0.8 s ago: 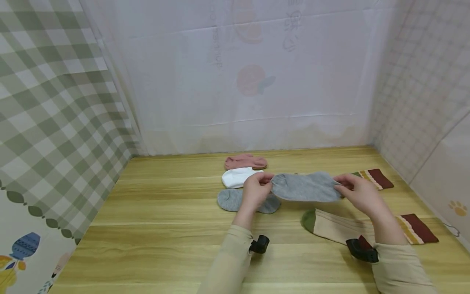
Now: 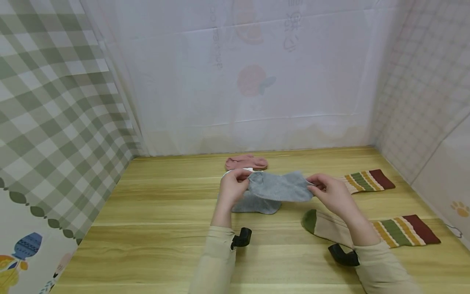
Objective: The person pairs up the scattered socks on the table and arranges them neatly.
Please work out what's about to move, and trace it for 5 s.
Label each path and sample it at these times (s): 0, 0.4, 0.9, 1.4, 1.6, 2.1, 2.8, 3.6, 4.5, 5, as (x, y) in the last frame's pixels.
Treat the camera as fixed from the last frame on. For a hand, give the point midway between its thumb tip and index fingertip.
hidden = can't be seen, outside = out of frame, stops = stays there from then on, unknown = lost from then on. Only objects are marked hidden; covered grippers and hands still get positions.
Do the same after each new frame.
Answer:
gray ankle sock: (281, 187) (265, 189) (254, 192) (250, 194) (250, 195) (249, 198) (249, 199) (245, 201) stops
left hand: (254, 178) (242, 178) (231, 181) (226, 187) (225, 189) (224, 194) (224, 196) (220, 192) (251, 189) (271, 197)
right hand: (313, 186) (297, 188) (285, 191) (282, 194) (281, 196) (280, 197) (282, 198) (291, 197) (298, 200) (313, 203)

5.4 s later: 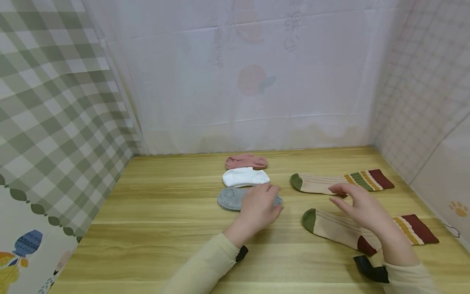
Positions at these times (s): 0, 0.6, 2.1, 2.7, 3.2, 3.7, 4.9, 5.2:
beige striped crew sock: (361, 234) (361, 234) (361, 234) (365, 233) (362, 232) (352, 222) (311, 212) (300, 214)
left hand: (286, 199) (304, 203) (316, 218) (314, 217) (314, 212) (308, 200) (268, 192) (255, 196)
right hand: (336, 195) (383, 190) unknown

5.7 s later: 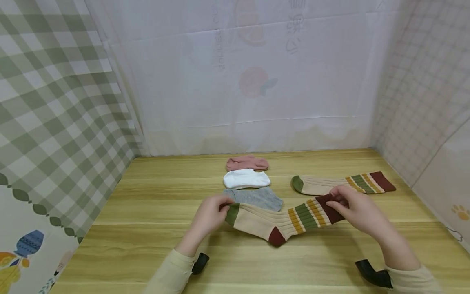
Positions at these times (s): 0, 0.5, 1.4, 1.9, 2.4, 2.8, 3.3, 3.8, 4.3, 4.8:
beige striped crew sock: (282, 224) (266, 228) (255, 229) (255, 229) (261, 229) stops
left hand: (235, 207) (220, 212) (210, 215) (210, 216) (211, 214) (219, 207) (233, 202) (259, 199) (279, 195) (293, 195)
right hand: (334, 203) (315, 211) (306, 215) (308, 215) (313, 211) (313, 207) (318, 202) (330, 194) (340, 191) (349, 188)

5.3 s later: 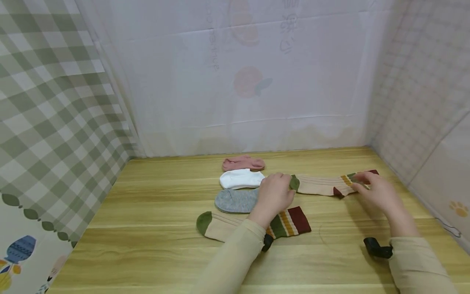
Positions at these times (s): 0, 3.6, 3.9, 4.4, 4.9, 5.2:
beige striped crew sock: (337, 185) (334, 187) (332, 186) (324, 184) (311, 184) (301, 188)
left hand: (298, 187) (296, 178) (292, 176) (280, 173) (263, 173) (252, 175)
right hand: (360, 181) (395, 176) (394, 173) (386, 170) (372, 169) (361, 172)

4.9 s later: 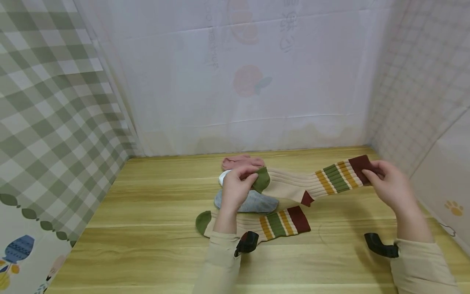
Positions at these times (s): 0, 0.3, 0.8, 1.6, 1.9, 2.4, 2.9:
beige striped crew sock: (311, 185) (300, 189) (285, 195) (261, 211) (256, 221) (254, 226) hidden
left hand: (263, 173) (252, 175) (234, 179) (211, 192) (209, 200) (207, 209) unknown
right hand: (372, 168) (361, 171) (345, 177) (318, 197) (312, 205) (307, 212) unknown

